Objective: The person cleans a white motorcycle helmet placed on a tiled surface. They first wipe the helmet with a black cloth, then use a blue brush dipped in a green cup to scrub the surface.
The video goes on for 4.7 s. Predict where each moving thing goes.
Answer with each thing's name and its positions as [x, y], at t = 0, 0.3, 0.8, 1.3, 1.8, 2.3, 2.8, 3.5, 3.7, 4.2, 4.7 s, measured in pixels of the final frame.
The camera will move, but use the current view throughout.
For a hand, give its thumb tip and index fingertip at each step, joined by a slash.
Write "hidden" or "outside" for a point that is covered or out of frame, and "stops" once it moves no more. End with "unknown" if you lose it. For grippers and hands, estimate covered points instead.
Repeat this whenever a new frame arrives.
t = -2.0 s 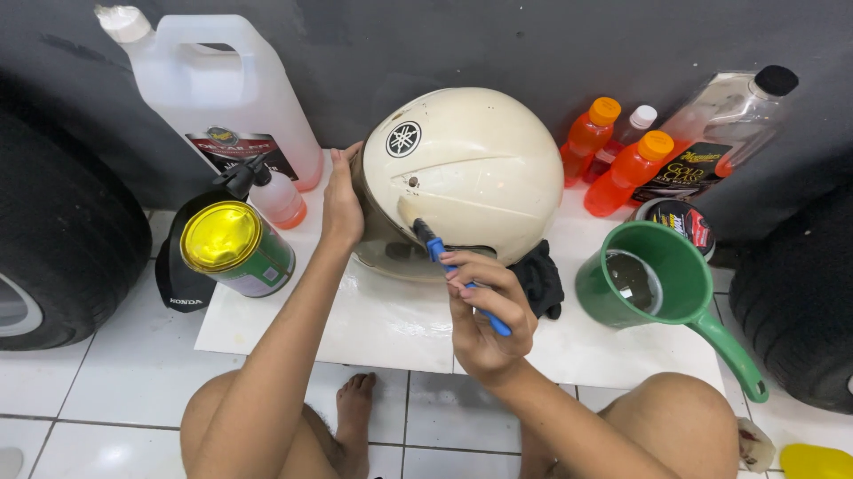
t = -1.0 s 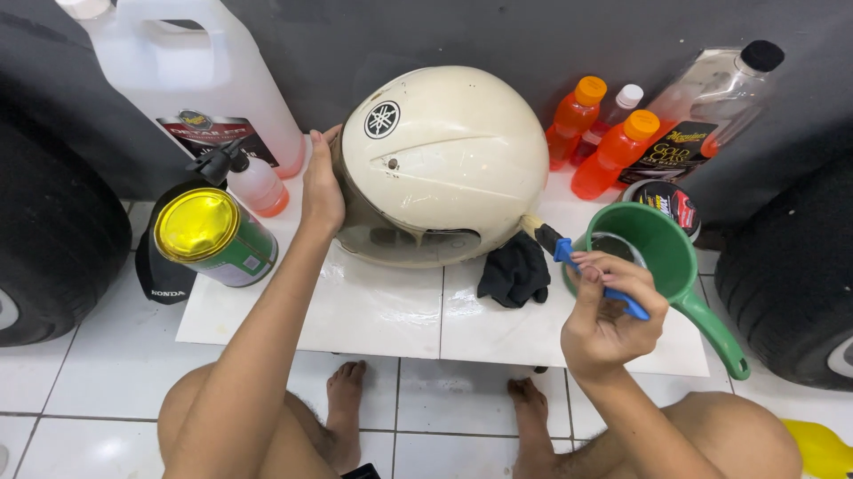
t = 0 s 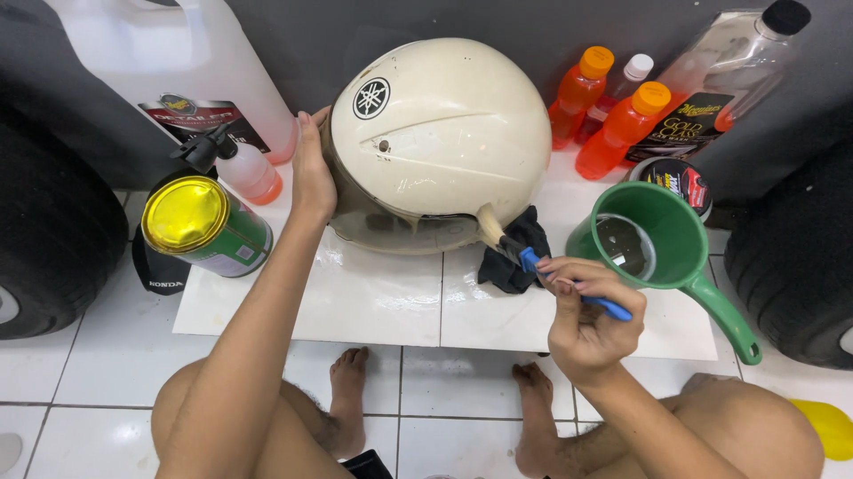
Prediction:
white motorcycle helmet: [439, 144] [438, 143] [438, 145] [438, 144] [440, 143] [441, 143] [441, 142] [425, 138] [415, 141] stops
blue-handled brush: [541, 265] [535, 275] [550, 263] [515, 270] [504, 275] [544, 253] [573, 210] [528, 212] [514, 221] [597, 195] [584, 207]
left hand: [300, 111]/[339, 104] [300, 111]/[338, 105] [300, 112]/[338, 107] [303, 112]/[338, 105] [303, 113]/[340, 107] [303, 112]/[342, 105] [316, 128]/[321, 124] [296, 103]/[319, 102] [281, 88]/[322, 93] [286, 93]/[322, 88] [281, 96]/[319, 88]
right hand: [568, 274]/[578, 290] [555, 286]/[563, 303] [574, 264]/[584, 283] [525, 270]/[536, 287] [504, 276]/[510, 296] [548, 249]/[552, 267] [611, 183]/[621, 177] [543, 167]/[544, 164] [539, 184]/[544, 184] [634, 192]/[664, 196] [621, 200]/[637, 218]

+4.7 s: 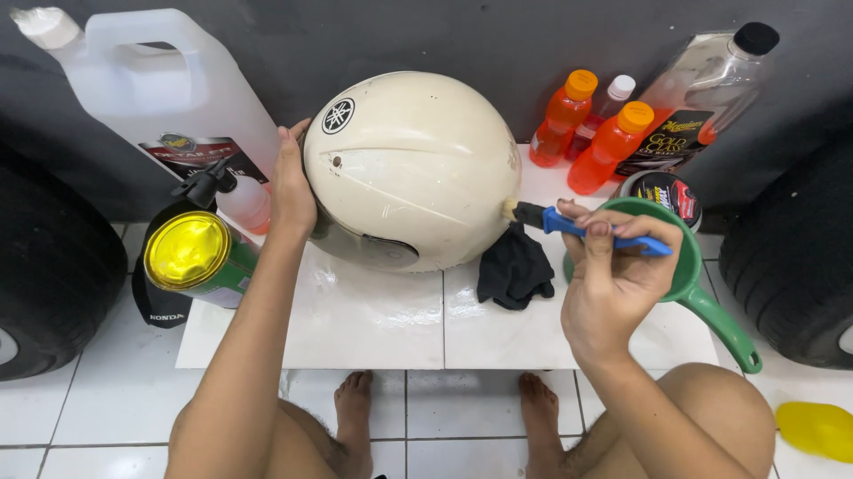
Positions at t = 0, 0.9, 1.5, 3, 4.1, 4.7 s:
blue-handled brush: [576, 226] [587, 222] [563, 248] [568, 218] [548, 195] [508, 245]
left hand: [276, 132]/[312, 120] [276, 133]/[310, 123] [273, 133]/[311, 121] [275, 138]/[310, 122] [271, 139]/[308, 123] [276, 158]/[306, 141]
right hand: [611, 218]/[627, 234] [640, 208]/[656, 223] [585, 236]/[600, 252] [624, 216]/[637, 229] [558, 203]/[568, 221] [536, 259]/[555, 275]

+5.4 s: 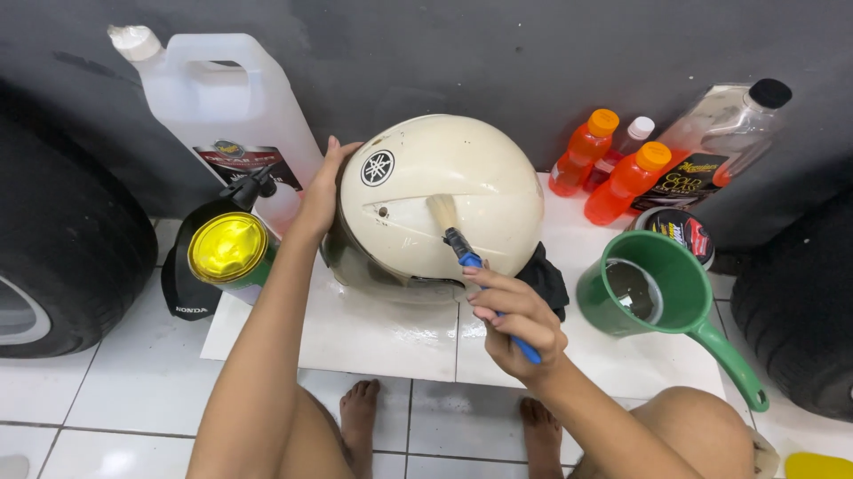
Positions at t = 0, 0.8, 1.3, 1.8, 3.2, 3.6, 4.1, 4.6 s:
white motorcycle helmet: [437, 208] [437, 219] [433, 202] [435, 191] [433, 182] stops
blue-handled brush: [478, 271] [484, 231] [488, 254] [546, 275] [519, 290] [518, 293] [548, 279] [548, 287]
left hand: [336, 136]/[369, 146] [334, 183]/[347, 175] [315, 153]/[348, 159] [341, 170]/[337, 152] [335, 168]/[329, 152] [334, 167]/[328, 150] [335, 167]/[329, 152] [326, 169]/[328, 155]
right hand: [476, 309]/[492, 325] [462, 279]/[472, 287] [506, 272]/[521, 289] [554, 282]/[555, 302] [519, 298]/[510, 304] [522, 302]/[515, 310] [549, 288]/[554, 306] [562, 290]/[563, 308]

